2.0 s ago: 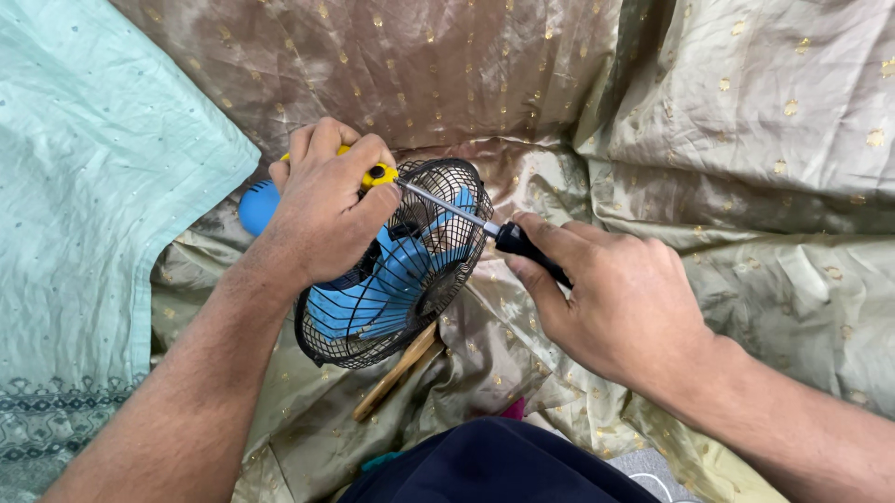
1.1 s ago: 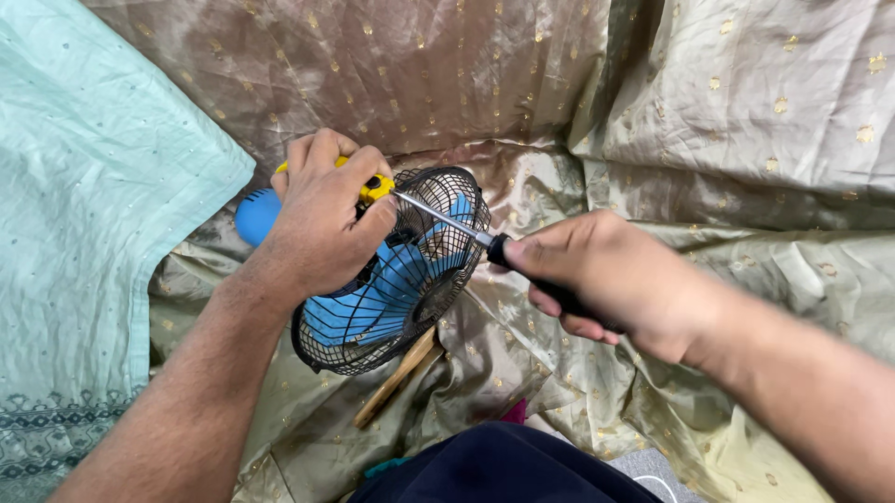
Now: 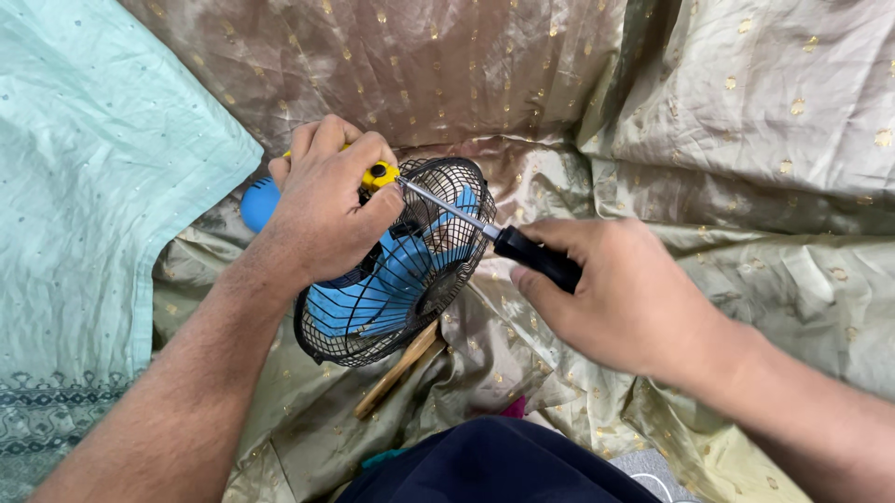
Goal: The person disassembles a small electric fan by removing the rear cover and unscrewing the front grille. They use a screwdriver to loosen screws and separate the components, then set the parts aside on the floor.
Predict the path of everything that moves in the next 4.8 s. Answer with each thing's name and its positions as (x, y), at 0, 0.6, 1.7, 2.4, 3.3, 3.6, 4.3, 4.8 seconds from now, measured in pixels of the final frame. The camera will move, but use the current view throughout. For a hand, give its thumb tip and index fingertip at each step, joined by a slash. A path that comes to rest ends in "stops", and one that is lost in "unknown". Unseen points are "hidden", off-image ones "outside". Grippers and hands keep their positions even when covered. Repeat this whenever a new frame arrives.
right hand: (531, 279)/(530, 263) (504, 299)/(507, 287) (509, 263)/(542, 298) (508, 266)/(547, 287) (525, 249)/(503, 287) (511, 283)/(523, 269) (525, 290)/(519, 257) (531, 249)/(507, 281)

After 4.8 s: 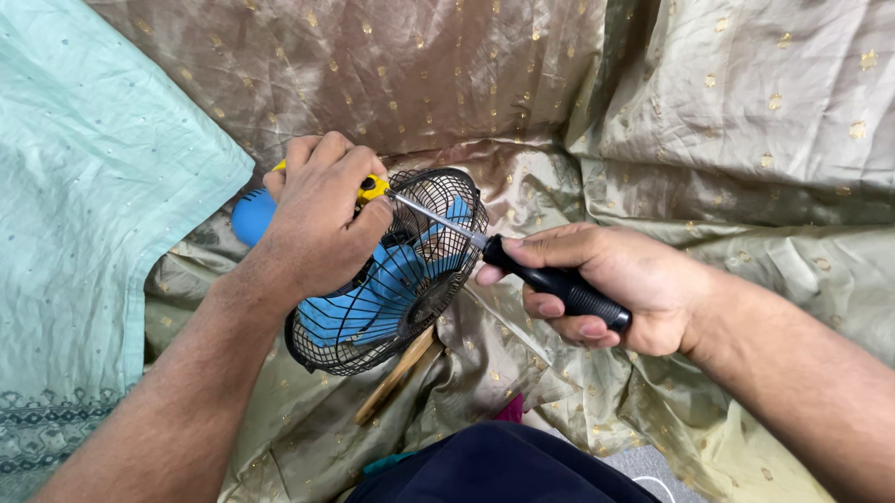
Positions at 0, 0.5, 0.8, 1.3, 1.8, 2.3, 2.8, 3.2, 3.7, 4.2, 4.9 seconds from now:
black-handled screwdriver: (505, 257) (506, 254) (504, 264) (500, 250) (499, 263) (500, 270) (499, 258) (494, 264) (493, 272) (496, 260) (493, 271)
right hand: (523, 250)/(500, 282) (509, 276)/(513, 264) (519, 257)/(498, 293) (504, 276)/(508, 255) (511, 303)/(511, 279) (515, 259)/(496, 296) (502, 281)/(499, 257) (486, 304)/(489, 294) (498, 258)/(476, 302) (508, 293)/(499, 247) (502, 303)/(510, 285)

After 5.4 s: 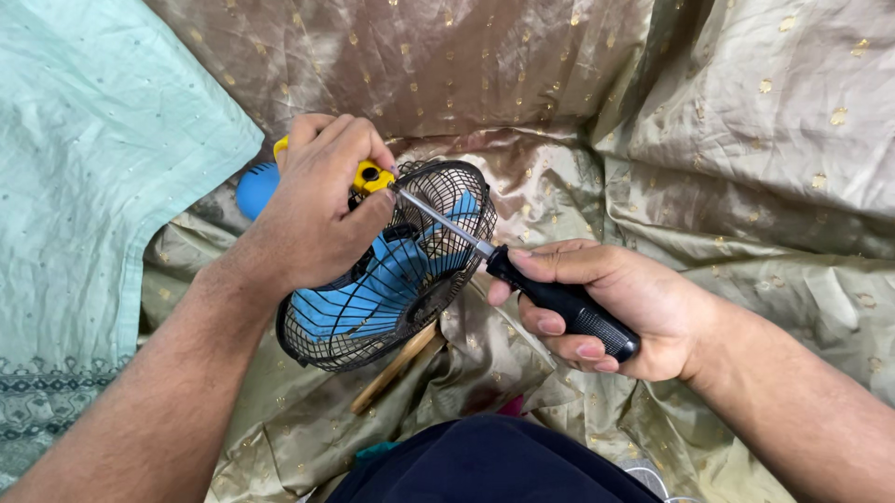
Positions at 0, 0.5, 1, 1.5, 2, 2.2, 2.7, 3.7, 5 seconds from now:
black-handled screwdriver: (508, 265) (512, 258) (506, 258) (504, 265) (513, 247) (508, 266) (503, 257) (516, 256) (508, 264)
left hand: (384, 200)/(384, 167) (386, 202)/(374, 147) (387, 194)/(365, 141) (382, 193)/(384, 156) (385, 194)/(385, 161) (388, 198)/(375, 145) (382, 187)/(362, 137) (385, 208)/(376, 165) (384, 197)/(385, 168)
right hand: (526, 254)/(505, 294) (512, 277)/(516, 253) (502, 299)/(501, 277) (526, 253)/(500, 297) (521, 296)/(515, 268) (510, 277)/(515, 302) (510, 296)/(501, 258) (520, 278)/(525, 237) (514, 309)/(509, 287)

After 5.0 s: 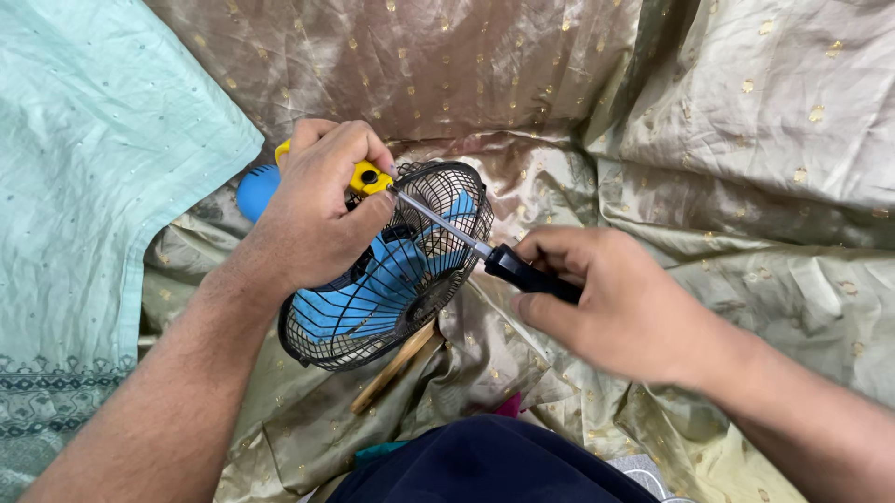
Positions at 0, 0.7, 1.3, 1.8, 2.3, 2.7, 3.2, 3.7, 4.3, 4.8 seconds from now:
small blue fan with black grille and yellow handle: (373, 263) (379, 268) (381, 266) (378, 266) (389, 249) (406, 254) (406, 249) (397, 253) (379, 267) (364, 274)
black-handled screwdriver: (505, 263) (507, 271) (513, 284) (512, 282) (572, 270) (561, 247) (518, 224) (539, 232) (489, 193) (425, 180)
left hand: (383, 201)/(383, 172) (385, 209)/(387, 181) (392, 217)/(394, 185) (386, 216)/(390, 189) (359, 209)/(358, 179) (356, 210)/(344, 177) (372, 223)/(342, 176) (357, 214)/(332, 185) (365, 204)/(386, 166) (378, 221)/(389, 168)
right hand: (512, 305)/(506, 285) (505, 320)/(501, 289) (528, 278)/(501, 315) (512, 266)/(496, 311) (564, 295)/(564, 293) (544, 260)/(551, 268) (514, 240)/(519, 234) (516, 244)/(517, 249) (444, 232)/(445, 226) (392, 218)/(397, 210)

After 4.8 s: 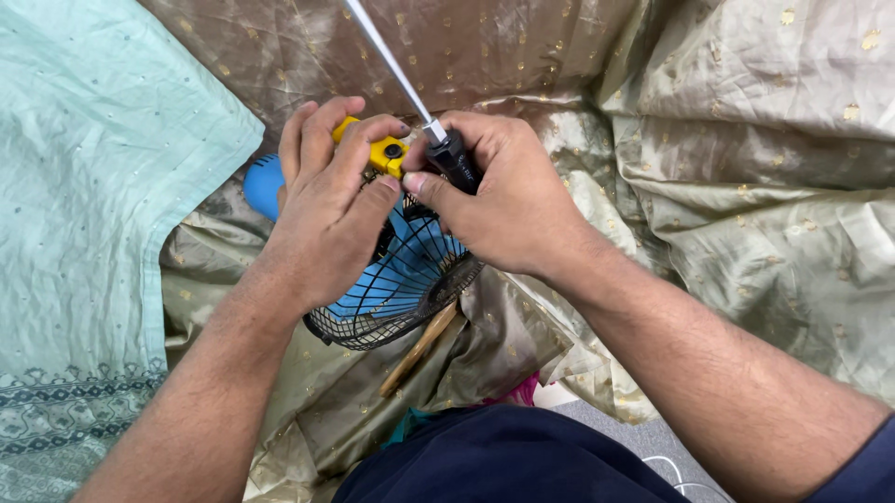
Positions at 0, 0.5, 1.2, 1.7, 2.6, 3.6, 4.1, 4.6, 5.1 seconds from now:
small blue fan with black grille and yellow handle: (380, 245) (379, 243) (367, 238) (370, 238) (381, 230) (397, 233) (398, 233) (398, 228) (391, 234)
black-handled screwdriver: (438, 137) (432, 134) (425, 123) (452, 126) (504, 166) (553, 218) (561, 202) (555, 205) (537, 237)
left hand: (391, 187)/(398, 129) (391, 193)/(396, 124) (389, 170)/(384, 123) (409, 186)/(376, 110) (406, 167)/(409, 133) (416, 186)/(402, 129) (417, 183)/(401, 128) (407, 179)/(397, 131) (395, 167)/(401, 132)
right hand: (405, 181)/(409, 172) (411, 181)/(415, 170) (408, 165)/(417, 168) (423, 167)/(434, 168) (489, 216)/(494, 195) (555, 249)/(556, 206) (567, 233)/(567, 174) (579, 236)/(589, 201) (558, 252)/(576, 287)

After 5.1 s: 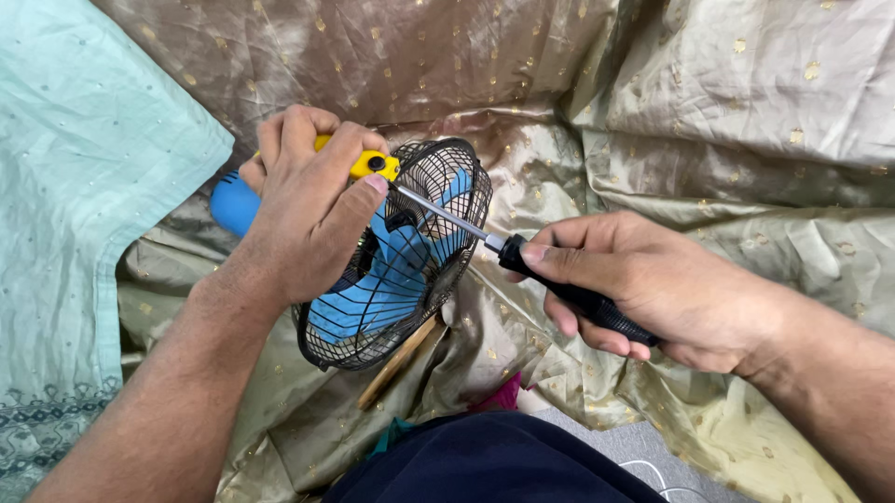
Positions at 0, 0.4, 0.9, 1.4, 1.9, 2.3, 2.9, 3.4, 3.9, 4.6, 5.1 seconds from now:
black-handled screwdriver: (519, 254) (535, 217) (531, 219) (527, 232) (521, 245) (524, 216) (519, 239) (512, 243) (513, 232) (567, 246) (496, 223)
left hand: (377, 185)/(383, 150) (371, 197)/(383, 148) (383, 208)/(379, 151) (391, 203)/(383, 150) (376, 203)/(379, 151) (373, 195)/(371, 143) (374, 198)/(377, 149) (371, 196)/(372, 146) (373, 197)/(373, 146) (374, 190)/(344, 130) (381, 352)/(301, 258)
right hand: (540, 269)/(557, 303) (558, 257)/(551, 209) (562, 255)/(568, 226) (552, 273)/(551, 257) (555, 244)/(558, 276) (549, 262)/(548, 236) (543, 280)/(548, 262) (529, 284)/(531, 272) (529, 237)/(547, 259) (545, 253)/(547, 268) (488, 221)/(462, 226)

